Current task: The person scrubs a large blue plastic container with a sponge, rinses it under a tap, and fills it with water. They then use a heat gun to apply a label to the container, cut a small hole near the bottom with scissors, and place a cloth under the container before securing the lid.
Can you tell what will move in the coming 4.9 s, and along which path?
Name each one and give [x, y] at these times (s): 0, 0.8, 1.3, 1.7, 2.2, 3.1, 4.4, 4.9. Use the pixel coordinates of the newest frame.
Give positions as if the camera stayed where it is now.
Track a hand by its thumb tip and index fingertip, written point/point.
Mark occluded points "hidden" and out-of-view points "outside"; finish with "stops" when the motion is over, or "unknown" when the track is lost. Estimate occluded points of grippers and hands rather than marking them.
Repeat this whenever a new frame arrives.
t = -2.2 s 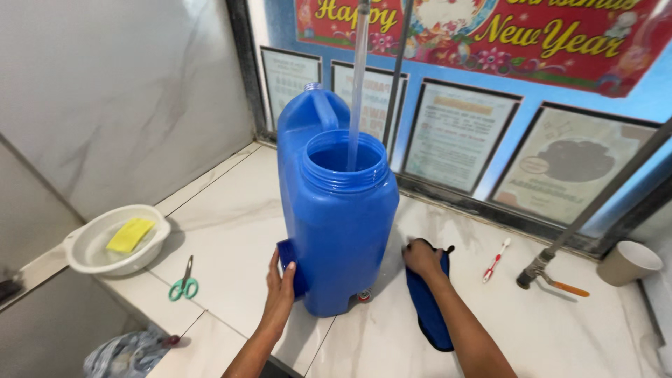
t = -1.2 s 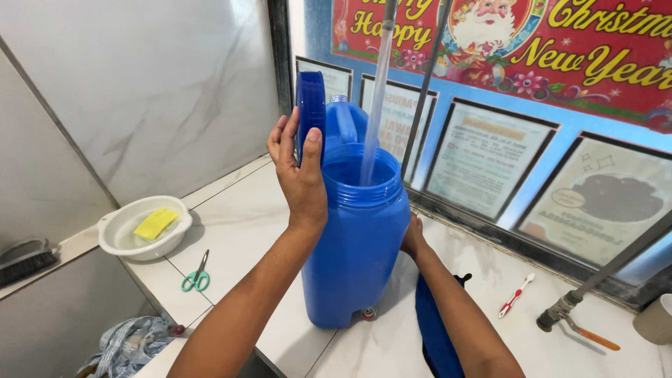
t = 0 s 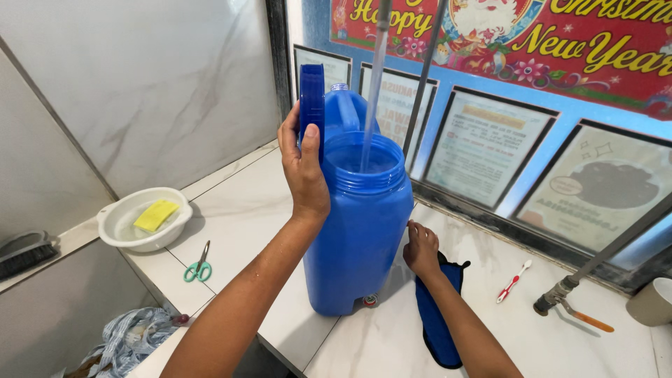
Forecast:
dark blue screw lid: [312, 109] [312, 111] [316, 110] [317, 110] [315, 110] [315, 114] [315, 113] [368, 154]
left hand: [310, 125]/[303, 101] [308, 130]/[303, 103] [311, 130]/[305, 104] [312, 130]/[305, 104] [311, 132]/[304, 104] [310, 135]/[301, 105] [311, 136]/[301, 110] [368, 164]/[366, 148]
right hand: [409, 243]/[409, 216] [380, 211]/[380, 202] [381, 206]/[384, 189] [379, 206]/[383, 188] [397, 232]/[406, 222] [393, 205]/[390, 193] [404, 225]/[410, 217] [389, 133]/[370, 122]

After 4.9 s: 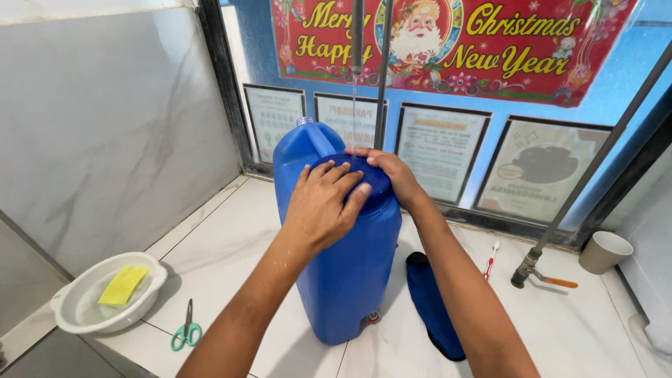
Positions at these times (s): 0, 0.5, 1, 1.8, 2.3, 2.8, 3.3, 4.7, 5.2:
dark blue screw lid: [354, 178] [349, 181] [344, 181] [350, 183] [350, 182] [339, 185] [351, 185] stops
left hand: [364, 188]/[357, 173] [325, 164]/[319, 133] [317, 159]/[301, 137] [304, 152]/[289, 151] [317, 169]/[315, 151] [424, 193]/[409, 163] [176, 319]/[170, 329] [597, 316]/[587, 313] outside/[669, 294]
right hand: [370, 156]/[349, 149] [386, 162]/[374, 161] [382, 164]/[383, 165] [401, 175]/[387, 181] [387, 178]/[387, 171] [470, 192]/[425, 176] [488, 232]/[480, 218] outside outside

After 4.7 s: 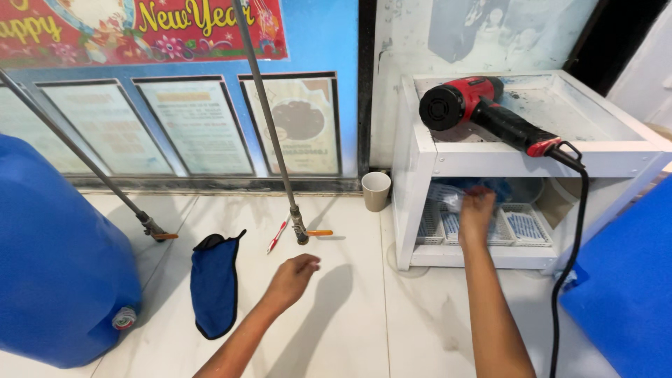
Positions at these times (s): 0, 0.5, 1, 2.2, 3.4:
printed plastic seal band: [446, 195] [325, 252] [39, 247] outside outside
left hand: [313, 263]/[316, 261] [317, 233]/[316, 235] [8, 230]/[35, 221] outside outside
right hand: [466, 192]/[473, 182] [360, 268]/[347, 262] [55, 243]/[70, 227] outside outside

